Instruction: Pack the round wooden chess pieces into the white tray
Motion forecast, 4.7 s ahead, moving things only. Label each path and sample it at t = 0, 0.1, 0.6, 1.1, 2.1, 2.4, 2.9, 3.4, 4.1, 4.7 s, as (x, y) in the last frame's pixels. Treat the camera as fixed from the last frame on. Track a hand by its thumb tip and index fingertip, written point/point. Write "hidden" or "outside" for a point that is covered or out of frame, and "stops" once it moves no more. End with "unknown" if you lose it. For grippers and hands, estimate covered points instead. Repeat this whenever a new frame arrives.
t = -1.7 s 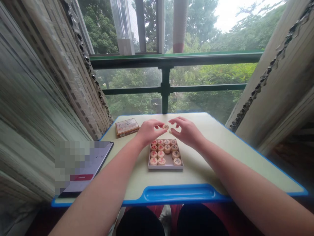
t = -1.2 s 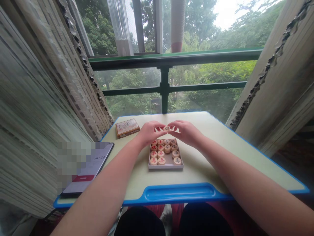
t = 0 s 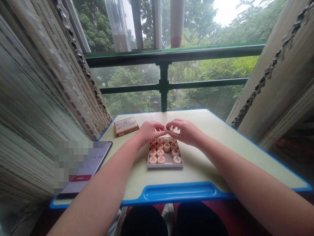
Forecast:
round wooden chess piece: (168, 128) (168, 128) (169, 148) (169, 150) (168, 151) (168, 153) stops
left hand: (168, 133)/(167, 130) (167, 133)/(167, 129) (160, 129)/(163, 128) (161, 130)/(163, 130) (160, 130)/(161, 131) (160, 130)/(161, 131) (155, 135)/(159, 134) (152, 134)/(158, 136) (163, 127)/(163, 131) (165, 128)/(165, 130)
right hand: (168, 131)/(166, 129) (168, 131)/(166, 129) (169, 152)/(167, 149) (171, 154)/(167, 151) (169, 155)/(169, 154) (167, 151)/(170, 156) (174, 132)/(170, 131) (174, 132)/(172, 132) (167, 133)/(167, 129) (166, 135)/(166, 130)

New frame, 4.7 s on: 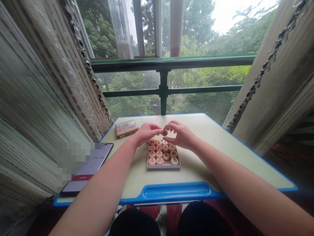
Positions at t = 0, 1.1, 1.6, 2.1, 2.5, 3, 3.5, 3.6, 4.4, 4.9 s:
round wooden chess piece: (165, 132) (165, 154) stops
round wooden chess piece: hidden hidden hidden hidden hidden hidden hidden hidden (151, 131) (162, 130)
left hand: (164, 131)/(163, 132) (162, 132)/(162, 133) (162, 132)/(163, 133) (160, 132)/(161, 133) (150, 135)/(150, 131) (150, 136)/(157, 135) (152, 136)/(157, 136) (155, 136)/(157, 136) (152, 133)/(152, 125) (162, 130)/(161, 126)
right hand: (164, 138)/(164, 132) (169, 156)/(168, 152) (169, 155)/(166, 152) (168, 144)/(166, 146) (169, 138)/(168, 140) (169, 139)/(168, 140) (169, 138)/(168, 139) (169, 138)/(168, 139) (169, 137)/(168, 139) (167, 134)/(166, 128)

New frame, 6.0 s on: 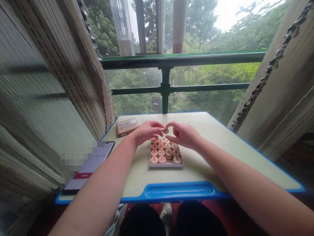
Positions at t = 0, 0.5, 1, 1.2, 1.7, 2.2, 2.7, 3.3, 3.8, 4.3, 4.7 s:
round wooden chess piece: (166, 130) (167, 130) (169, 155) (169, 157) (170, 162) hidden hidden hidden hidden hidden hidden
white square tray: (166, 153) (166, 153) (166, 153) (166, 153) (166, 153) (166, 149) (164, 140) stops
left hand: (165, 131)/(164, 129) (165, 133)/(166, 130) (163, 125)/(164, 125) (162, 124)/(161, 126) (154, 133)/(150, 141) (157, 132)/(152, 142) (151, 128)/(151, 135) (150, 130)/(150, 135) stops
right hand: (168, 136)/(167, 129) (168, 136)/(166, 128) (171, 154)/(169, 148) (173, 160)/(170, 153) (182, 150)/(185, 155) (180, 143)/(182, 147) (178, 134)/(178, 135) (170, 147)/(167, 142) (169, 146)/(167, 142) (169, 146)/(167, 143) (169, 145)/(167, 145)

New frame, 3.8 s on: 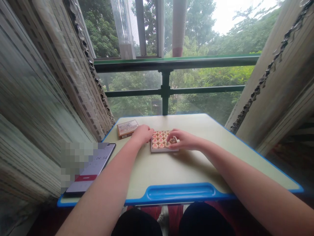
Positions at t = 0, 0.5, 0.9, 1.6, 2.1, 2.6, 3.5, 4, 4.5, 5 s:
round wooden chess piece: hidden hidden hidden hidden hidden hidden hidden hidden (149, 131) (164, 131)
left hand: (151, 131)/(151, 137) (152, 132)/(151, 137) (152, 132)/(150, 137) (152, 132)/(150, 136) (153, 132)/(150, 136) (152, 132)/(149, 136) (144, 133)/(146, 131) (147, 135)/(151, 128) (148, 132)/(148, 130) (165, 134)/(164, 130)
right hand: (170, 147)/(168, 143) (170, 147)/(168, 144) (170, 146)/(168, 146) (171, 146)/(168, 146) (170, 146)/(167, 147) (171, 146)/(167, 147) (174, 141)/(170, 142) (177, 146)/(173, 145) (176, 136)/(174, 138) (170, 135)/(169, 133)

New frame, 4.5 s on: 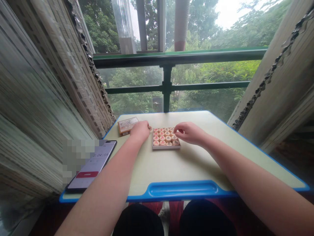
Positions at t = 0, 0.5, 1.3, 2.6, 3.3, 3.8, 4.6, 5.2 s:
round wooden chess piece: (150, 128) (165, 128) (169, 128) (170, 141) stops
left hand: (149, 129)/(149, 128) (167, 132)/(165, 127) (169, 130)/(169, 127) (161, 129)/(162, 131) (168, 143)/(163, 140) (162, 134)/(161, 136) (159, 129)/(161, 125) (162, 151)/(159, 122)
right hand: (178, 133)/(175, 135) (172, 132)/(170, 130) (170, 130)/(171, 131) (173, 145)/(170, 142) (174, 143)/(172, 143) (175, 139)/(172, 139) (172, 142)/(170, 123) (178, 150)/(171, 123)

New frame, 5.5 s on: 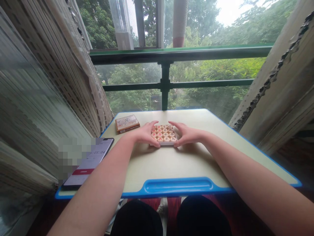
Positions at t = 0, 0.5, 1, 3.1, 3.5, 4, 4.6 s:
printed cardboard box lid: (128, 124) (128, 124) (128, 124) (134, 122) (132, 120) (131, 117) (142, 117)
left hand: (159, 146)/(158, 121) (157, 122)/(152, 114) (148, 118)/(150, 123) (119, 117)/(114, 120) (117, 117)/(116, 117) unknown
right hand: (175, 146)/(169, 121) (171, 128)/(172, 116) (177, 118)/(176, 116) (140, 118)/(138, 116) (134, 120)/(136, 119) (136, 115)/(135, 114) (147, 113)/(148, 114)

